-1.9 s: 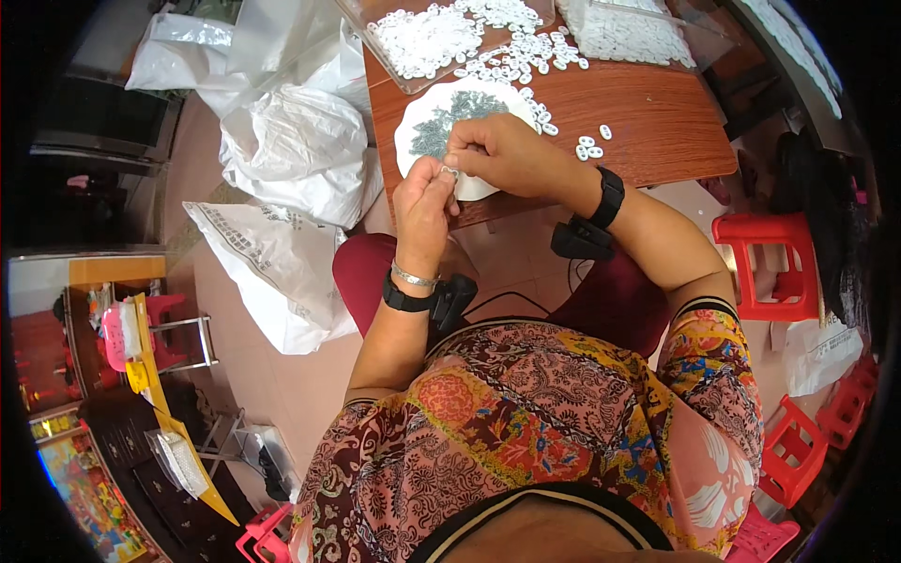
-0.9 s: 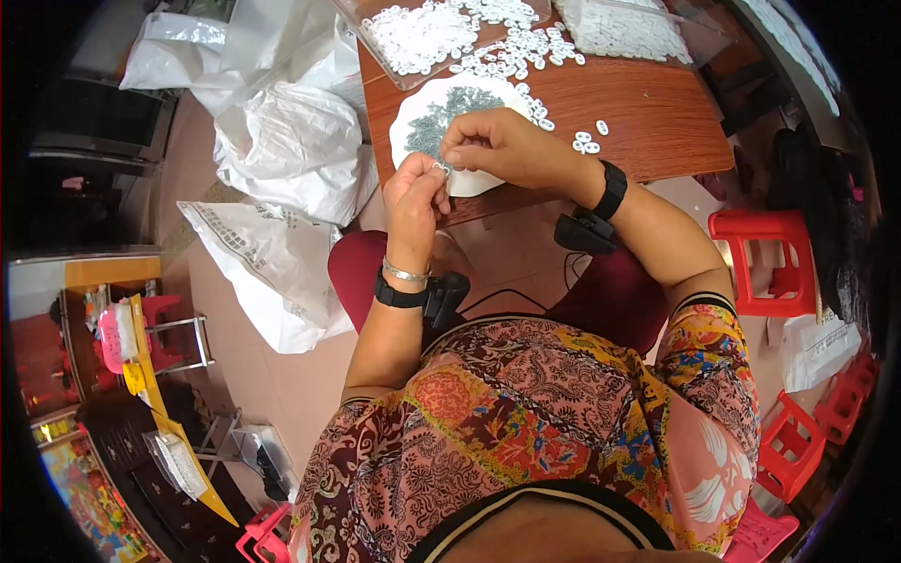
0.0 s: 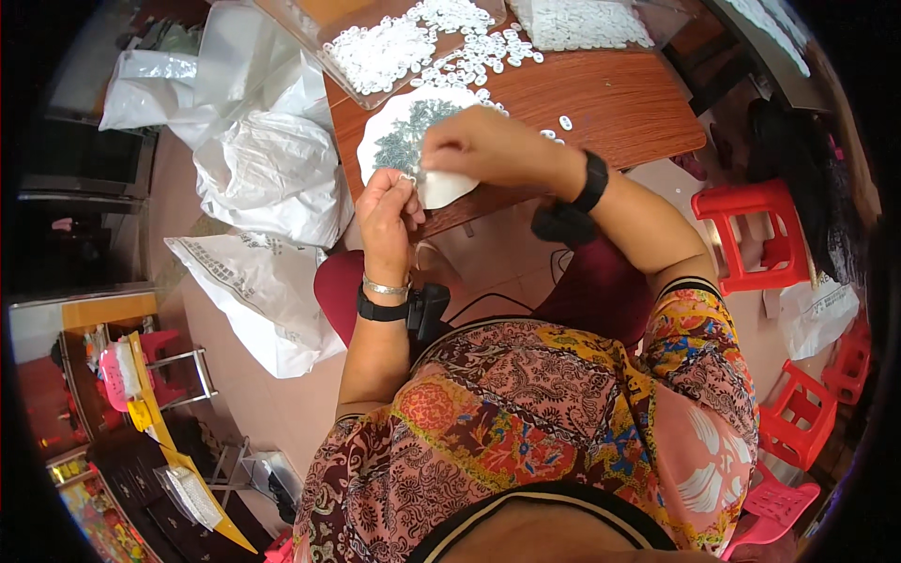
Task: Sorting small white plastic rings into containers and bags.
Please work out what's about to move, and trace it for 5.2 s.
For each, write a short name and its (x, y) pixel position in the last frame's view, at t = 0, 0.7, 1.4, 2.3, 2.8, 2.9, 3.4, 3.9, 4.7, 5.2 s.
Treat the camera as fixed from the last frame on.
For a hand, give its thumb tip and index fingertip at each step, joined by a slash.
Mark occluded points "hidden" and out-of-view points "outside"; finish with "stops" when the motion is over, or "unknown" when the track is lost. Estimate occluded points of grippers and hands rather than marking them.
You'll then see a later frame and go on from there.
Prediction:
white oval plastic ring base: (408, 177) (392, 182) (426, 181) (420, 179) (420, 183) (419, 182) (423, 186) (426, 180) hidden hidden
white oval plastic ring cap: (566, 122) (500, 135) (420, 158) (418, 160) (417, 175) (414, 175) (418, 178) (425, 179) hidden hidden
left hand: (404, 180)/(410, 190) (386, 183)/(394, 190) (422, 185)/(430, 192) (412, 182)/(422, 191) (414, 184)/(421, 194) (413, 184)/(419, 193) (411, 181)/(423, 190) (409, 178)/(427, 186) (386, 183)/(408, 182) (387, 179)/(409, 180)
right hand: (438, 158)/(442, 154) (542, 114)/(544, 105) (432, 159)/(414, 153) (430, 155)/(421, 154) (429, 174)/(421, 166) (429, 178)/(420, 166) (429, 194)/(421, 171) (430, 196)/(427, 184) outside (525, 107)/(528, 100)

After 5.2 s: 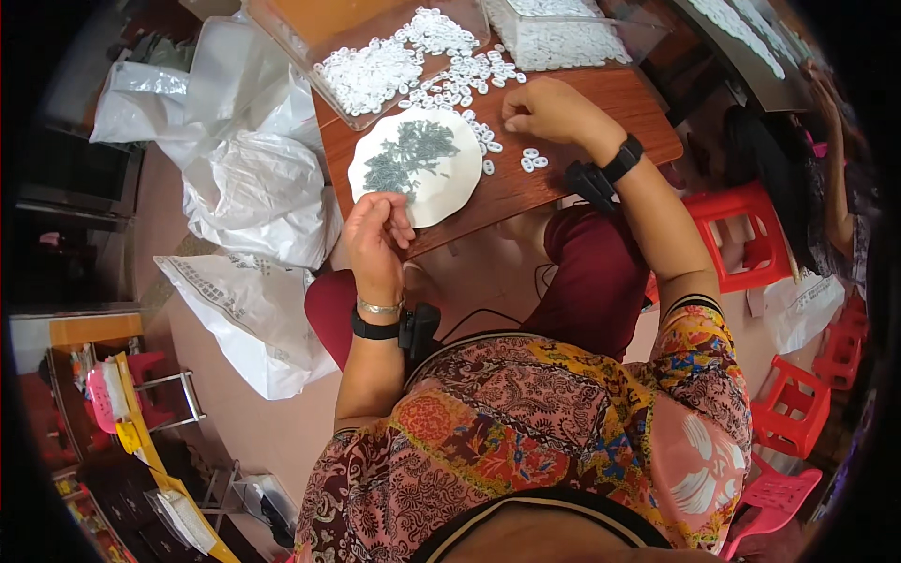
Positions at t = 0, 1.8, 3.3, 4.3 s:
white oval plastic ring base: hidden hidden (411, 152) (374, 153)
left hand: (380, 199)/(401, 200) (399, 137)/(415, 139) (406, 154)/(416, 162) (373, 158)/(379, 164)
right hand: (511, 127)/(513, 120) (465, 93)/(466, 95) (419, 156)/(422, 153) (448, 166)/(451, 163)

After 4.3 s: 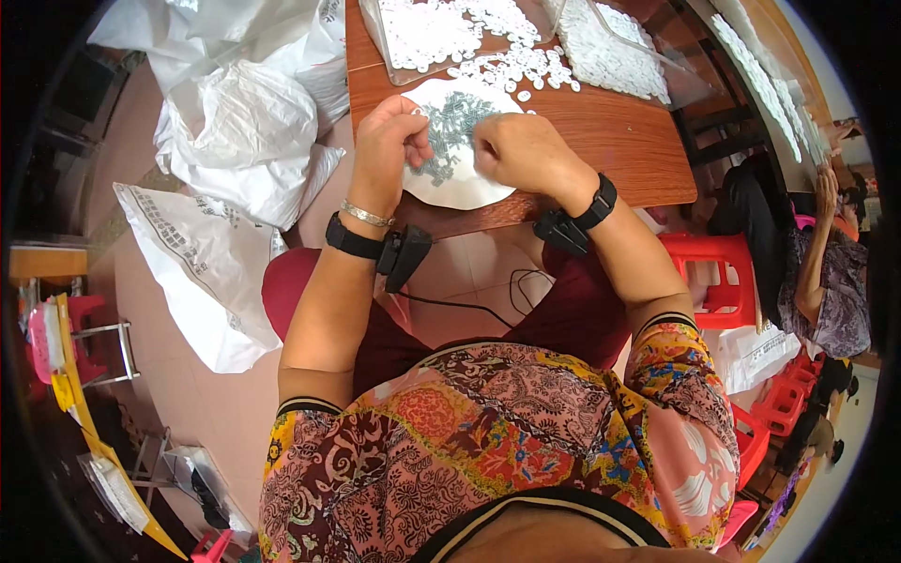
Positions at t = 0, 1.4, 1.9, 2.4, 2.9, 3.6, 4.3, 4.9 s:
white oval plastic ring base: (420, 111) (470, 138) (452, 125) (465, 127) (462, 130) stops
left hand: (417, 116)/(421, 125) (467, 146)/(467, 152) (451, 131)/(450, 143) (459, 131)/(460, 148) (463, 133)/(462, 149) (462, 135)/(462, 149) (462, 147)/(460, 154) (461, 139)/(461, 154)
right hand: (487, 149)/(489, 147) (466, 123)/(477, 142) (481, 110)/(479, 122) (474, 116)/(474, 130) (473, 118)/(475, 132) (478, 116)/(470, 124) (475, 129)/(485, 137) (469, 127)/(471, 135)

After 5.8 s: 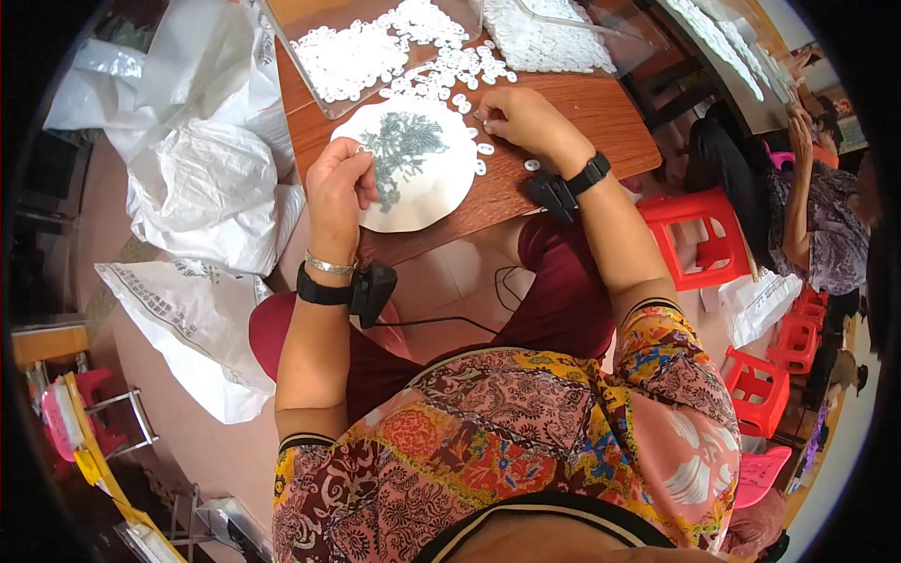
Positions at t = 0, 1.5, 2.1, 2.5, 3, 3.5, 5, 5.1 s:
white oval plastic ring base: (362, 149) (392, 156) (396, 162) (389, 160) (400, 163) (400, 165) (411, 172) (412, 174)
white oval plastic ring cap: hidden (410, 139) (408, 143) (404, 163) (414, 141) (411, 147) (411, 171) (412, 173)
left hand: (362, 154)/(365, 166) (390, 159)/(394, 171) (393, 167)/(396, 179) (384, 164)/(392, 172) (398, 167)/(401, 178) (399, 169)/(401, 182) (394, 166)/(410, 181) (394, 167)/(411, 183)
right hand: (490, 127)/(488, 115) (420, 143)/(413, 136) (421, 145)/(412, 138) (418, 170)/(403, 160) (424, 143)/(413, 142) (424, 148)/(412, 146) (415, 185)/(408, 164) (414, 185)/(409, 168)

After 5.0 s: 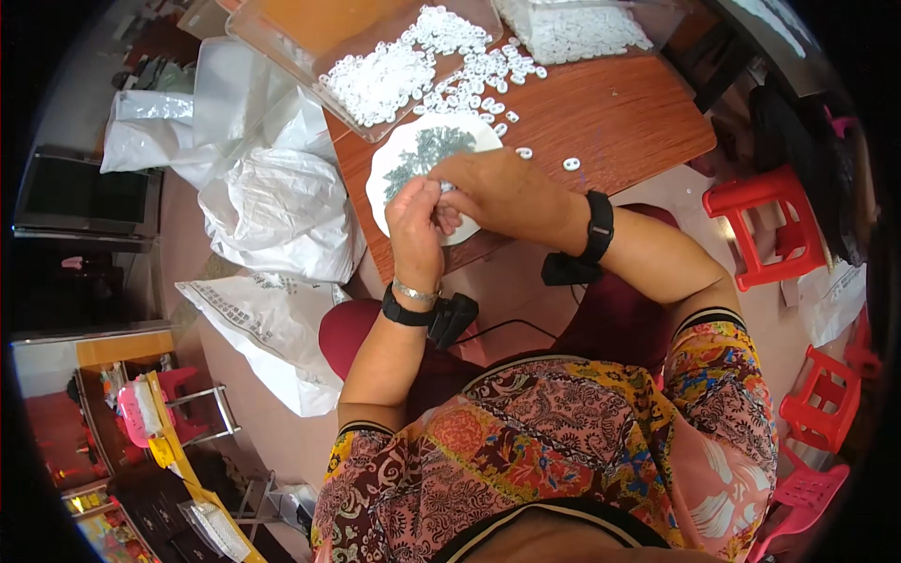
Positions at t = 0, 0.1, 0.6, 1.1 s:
left hand: (430, 182)/(448, 195) (430, 183)/(449, 197) (432, 181)/(453, 191) (383, 179)/(406, 175)
right hand: (451, 199)/(441, 180) (451, 199)/(443, 183) (453, 182)/(450, 167) (542, 4)/outside

